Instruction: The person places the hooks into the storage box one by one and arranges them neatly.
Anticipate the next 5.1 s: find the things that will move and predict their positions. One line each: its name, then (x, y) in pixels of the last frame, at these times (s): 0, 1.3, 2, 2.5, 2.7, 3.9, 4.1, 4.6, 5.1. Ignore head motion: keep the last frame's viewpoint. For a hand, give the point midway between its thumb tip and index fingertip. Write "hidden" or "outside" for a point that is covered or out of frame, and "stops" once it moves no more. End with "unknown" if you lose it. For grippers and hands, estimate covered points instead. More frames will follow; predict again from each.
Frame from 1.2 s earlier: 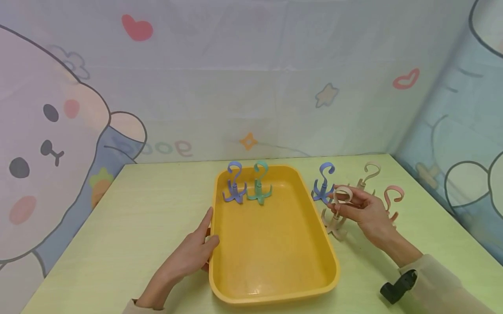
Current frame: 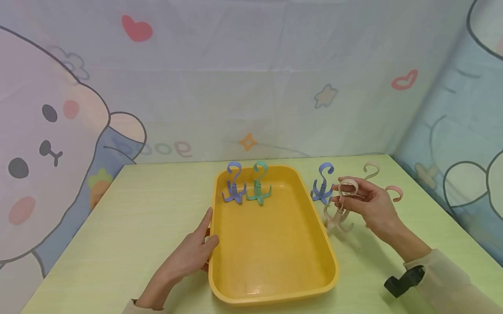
beige plastic claw hook: (340, 210) (315, 192) (291, 192) (279, 194) (273, 195) (254, 202) (252, 203) (247, 204) (242, 206)
right hand: (331, 189) (306, 171) (283, 169) (271, 172) (265, 173) (246, 185) (244, 186) (239, 187) (234, 188)

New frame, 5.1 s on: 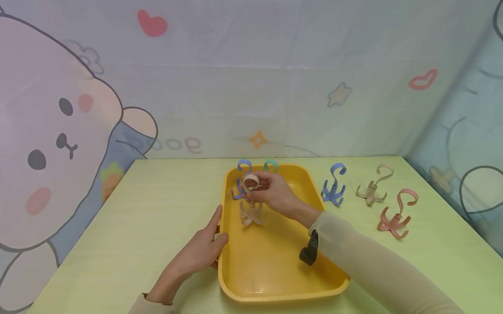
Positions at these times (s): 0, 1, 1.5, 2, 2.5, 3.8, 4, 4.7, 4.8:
right hand: (244, 186) (237, 186) (235, 187) (235, 187) (254, 182) (302, 175) (314, 178) (334, 193) (338, 194)

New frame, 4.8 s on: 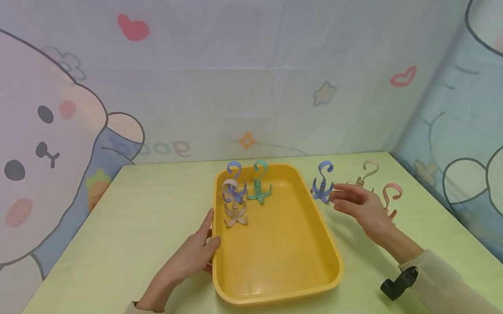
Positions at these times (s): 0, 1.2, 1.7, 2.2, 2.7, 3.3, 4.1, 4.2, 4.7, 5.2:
pink plastic claw hook: (387, 207) (387, 207) (387, 207) (387, 207) (387, 207) (384, 210) (379, 207) (377, 206) (370, 204) (361, 202)
right hand: (326, 192) (373, 205) (384, 207) (393, 198) (384, 194) (372, 191) (367, 188) (366, 187) (358, 184) (348, 181)

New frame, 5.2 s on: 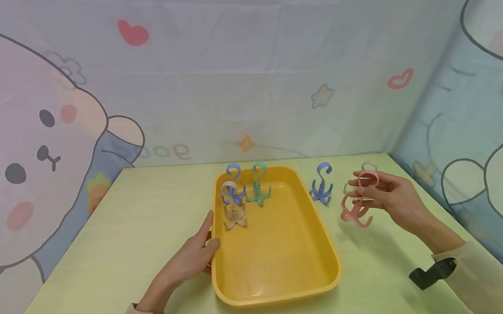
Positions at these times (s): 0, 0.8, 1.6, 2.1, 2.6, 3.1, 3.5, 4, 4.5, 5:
pink plastic claw hook: (359, 202) (327, 191) (286, 186) (273, 192) (267, 198) (267, 201) (268, 202) (272, 204) stops
right hand: (347, 182) (315, 173) (275, 167) (262, 173) (256, 180) (257, 185) (257, 187) (261, 188) (263, 188) (265, 179)

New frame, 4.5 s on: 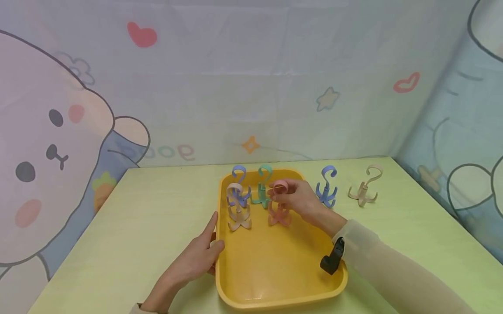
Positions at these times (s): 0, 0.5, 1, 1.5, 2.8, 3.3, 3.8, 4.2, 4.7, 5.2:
right hand: (268, 190) (270, 181) (276, 169) (296, 164) (316, 178) (320, 180) (325, 181) (328, 180) (325, 177) (322, 175)

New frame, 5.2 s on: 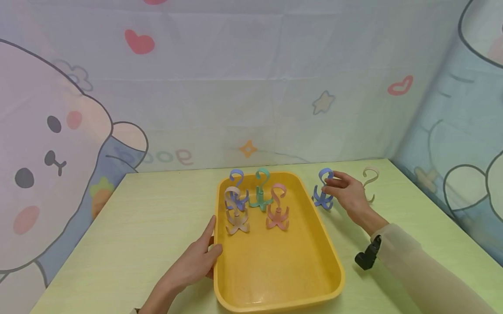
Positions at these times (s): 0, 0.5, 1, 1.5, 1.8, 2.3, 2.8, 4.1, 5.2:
blue plastic claw hook: (324, 190) (324, 191) (324, 191) (329, 191) (330, 191) (330, 194) (332, 190) (320, 189) (291, 196)
right hand: (320, 177) (316, 177) (314, 178) (319, 176) (320, 175) (321, 176) (323, 173) (313, 171) (287, 179)

